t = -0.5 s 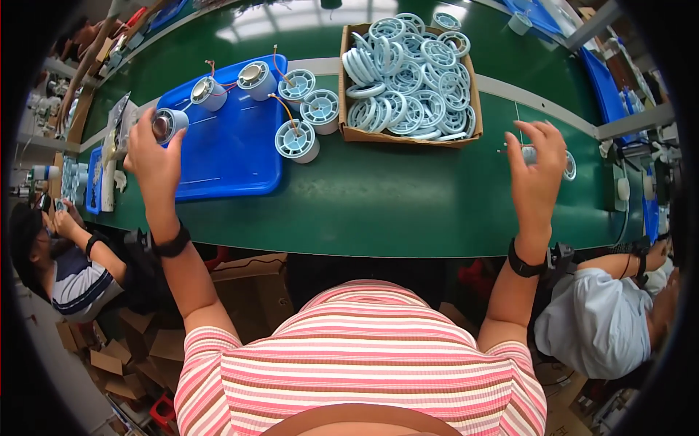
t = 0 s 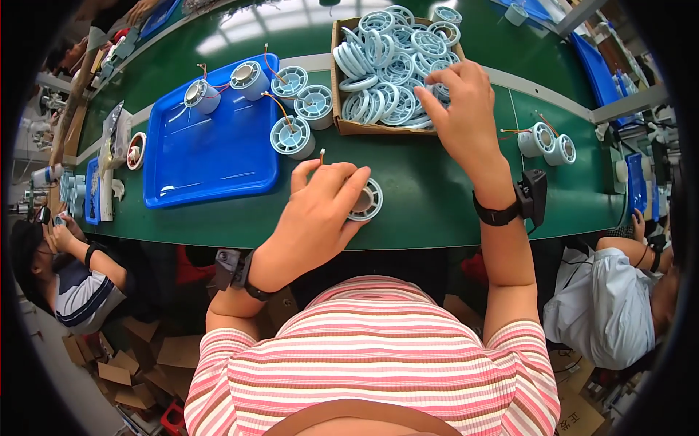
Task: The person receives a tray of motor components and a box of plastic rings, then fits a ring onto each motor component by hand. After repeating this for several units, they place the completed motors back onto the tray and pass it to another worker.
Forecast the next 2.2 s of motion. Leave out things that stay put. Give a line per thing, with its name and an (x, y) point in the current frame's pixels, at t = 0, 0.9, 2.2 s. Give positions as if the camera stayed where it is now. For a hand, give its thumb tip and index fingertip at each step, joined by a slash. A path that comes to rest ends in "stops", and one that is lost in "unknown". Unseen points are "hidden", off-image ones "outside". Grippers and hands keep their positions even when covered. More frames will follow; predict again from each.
light blue motor with metal hub and wire: (362, 199) (363, 205) (396, 209)
light blue spoked plastic ring: hidden (429, 174) (397, 207)
left hand: (360, 220)/(370, 171) (371, 226)/(367, 175) (392, 229)/(398, 181)
right hand: (421, 92)/(433, 85) (448, 189)/(450, 171) (389, 230)/(397, 176)

